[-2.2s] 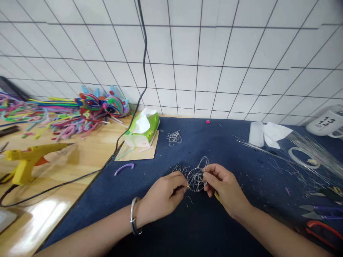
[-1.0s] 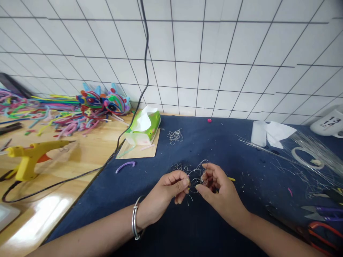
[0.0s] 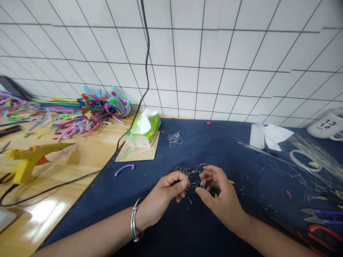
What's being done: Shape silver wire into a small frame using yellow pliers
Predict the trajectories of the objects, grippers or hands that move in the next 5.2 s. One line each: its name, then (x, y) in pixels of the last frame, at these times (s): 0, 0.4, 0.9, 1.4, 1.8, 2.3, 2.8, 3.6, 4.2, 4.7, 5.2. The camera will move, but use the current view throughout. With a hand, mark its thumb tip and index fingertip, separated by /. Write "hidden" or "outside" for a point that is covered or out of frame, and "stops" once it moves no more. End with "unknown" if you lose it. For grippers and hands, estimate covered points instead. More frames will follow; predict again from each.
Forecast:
silver wire frame: (195, 179) (191, 178) (192, 179) (192, 179) (192, 177) stops
left hand: (188, 181)/(189, 185) (186, 177)/(186, 176) (185, 177)/(186, 174) (185, 177)/(185, 175) (184, 175)/(186, 175) (184, 175)/(185, 179) (182, 174)/(185, 178) (184, 183)/(185, 177) (179, 177)/(181, 173) (180, 181)/(187, 174) (181, 185)/(190, 178)
right hand: (199, 189)/(205, 169) (211, 175)/(205, 170) (212, 173)/(205, 172) (212, 173)/(204, 172) (212, 173)/(206, 171) (212, 172)/(205, 173) (212, 172)/(204, 173) (209, 174)/(201, 179) (212, 172)/(204, 175) (211, 173)/(203, 175) (208, 175)/(201, 179)

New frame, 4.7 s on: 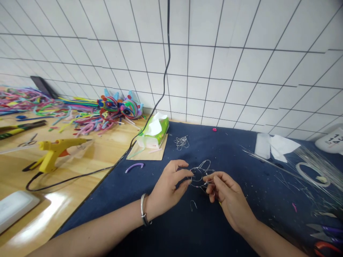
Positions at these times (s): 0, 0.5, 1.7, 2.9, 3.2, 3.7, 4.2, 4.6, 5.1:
silver wire frame: (199, 176) (199, 177) (195, 177) (195, 182) (192, 188) (190, 189) (190, 188) (191, 186) (192, 182)
left hand: (188, 182)/(195, 176) (189, 186)/(198, 180) (183, 170)/(186, 175) (189, 171)/(191, 177) (188, 171)/(190, 174) (190, 177)/(192, 175) (188, 175)/(190, 174) (188, 174)/(189, 174) (187, 171)/(187, 172)
right hand: (218, 177)/(210, 179) (215, 178)/(209, 182) (211, 182)/(208, 183) (211, 180)/(206, 179) (209, 183)/(204, 181) (206, 186)/(201, 182) (208, 185)/(203, 178) (211, 183)/(207, 176) (218, 177)/(214, 174)

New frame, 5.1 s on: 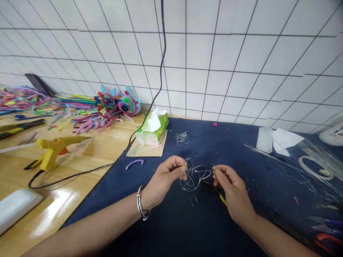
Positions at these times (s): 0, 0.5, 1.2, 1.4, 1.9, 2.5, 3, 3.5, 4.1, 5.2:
silver wire frame: (192, 178) (196, 179) (196, 174) (197, 175) (197, 174) (197, 175) (196, 176) (197, 181) (199, 190) (197, 187)
left hand: (186, 166)/(186, 167) (192, 174)/(190, 170) (186, 172)/(180, 166) (188, 174)/(183, 177) (189, 175)/(186, 176) (188, 174)/(187, 178) (189, 173)/(188, 178) (190, 178)/(189, 182) (193, 182)/(194, 185) (188, 180)/(188, 184)
right hand: (218, 172)/(214, 169) (216, 173)/(211, 178) (217, 172)/(213, 179) (218, 172)/(213, 178) (218, 172)/(213, 179) (219, 171)/(213, 174) (216, 171)/(209, 171) stops

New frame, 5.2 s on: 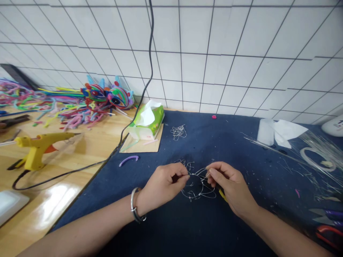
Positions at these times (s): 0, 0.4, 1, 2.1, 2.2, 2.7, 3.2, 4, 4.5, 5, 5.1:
silver wire frame: (195, 185) (195, 185) (195, 187) (194, 186) (194, 186) (192, 183) (193, 181) (195, 170) (194, 172) stops
left hand: (186, 177)/(185, 181) (186, 177)/(186, 182) (188, 177)/(188, 181) (185, 177)/(185, 181) (185, 177)/(185, 181) (186, 173)/(185, 177) (189, 174)/(187, 177) (187, 170)/(183, 171) (186, 169)/(184, 170) (187, 174)/(185, 174) (187, 173)/(185, 175)
right hand: (212, 170)/(207, 169) (210, 171)/(206, 168) (210, 173)/(205, 171) (212, 171)/(209, 168) (216, 169)/(211, 166) (209, 179)/(205, 167) (205, 181)/(200, 174) (208, 174)/(205, 167) (209, 177)/(205, 170) (208, 177)/(209, 166) (208, 178)/(210, 167)

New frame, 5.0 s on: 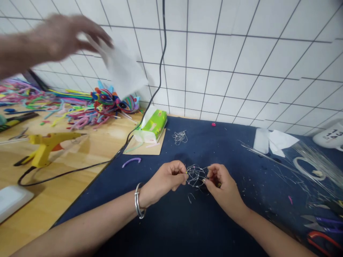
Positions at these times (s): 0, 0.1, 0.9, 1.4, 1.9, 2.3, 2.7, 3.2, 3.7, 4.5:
silver wire frame: (196, 176) (195, 176) (196, 177) (197, 174) (196, 175) (195, 180) (188, 168) (181, 157) (188, 164) (191, 168)
left hand: (188, 176)/(186, 176) (188, 175)/(186, 176) (189, 173)/(188, 175) (187, 172)/(188, 170) (187, 171)/(187, 168) (188, 170)/(188, 173) (180, 161)/(180, 166) (171, 152)/(171, 157) (179, 159)/(180, 164) (182, 164)/(181, 168)
right hand: (207, 179)/(208, 170) (207, 180)/(209, 170) (208, 181)/(206, 177) (208, 177)/(206, 175) (208, 176)/(205, 175) (205, 179)/(203, 176) (209, 175)/(209, 164) (204, 190)/(204, 193) (194, 197)/(192, 201) (200, 207)/(197, 210)

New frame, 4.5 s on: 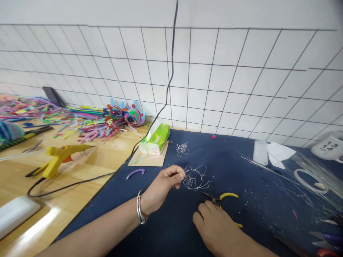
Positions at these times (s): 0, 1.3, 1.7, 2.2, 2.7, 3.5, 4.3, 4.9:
silver wire frame: (193, 178) (199, 186) (198, 186) (199, 185) (199, 183) (200, 189) (201, 188) (200, 195)
left hand: (185, 174)/(184, 178) (190, 180)/(191, 182) (190, 179)/(190, 182) (191, 179)/(190, 181) (190, 178)/(190, 182) (193, 182)/(192, 182) (195, 187)/(194, 179) (193, 190)/(196, 187)
right hand: (202, 220)/(200, 223) (218, 233)/(211, 229) (214, 230)/(207, 234) (204, 215)/(197, 217) (215, 191)/(211, 190) (213, 193)/(209, 192) (214, 189)/(210, 189) (213, 191)/(212, 190)

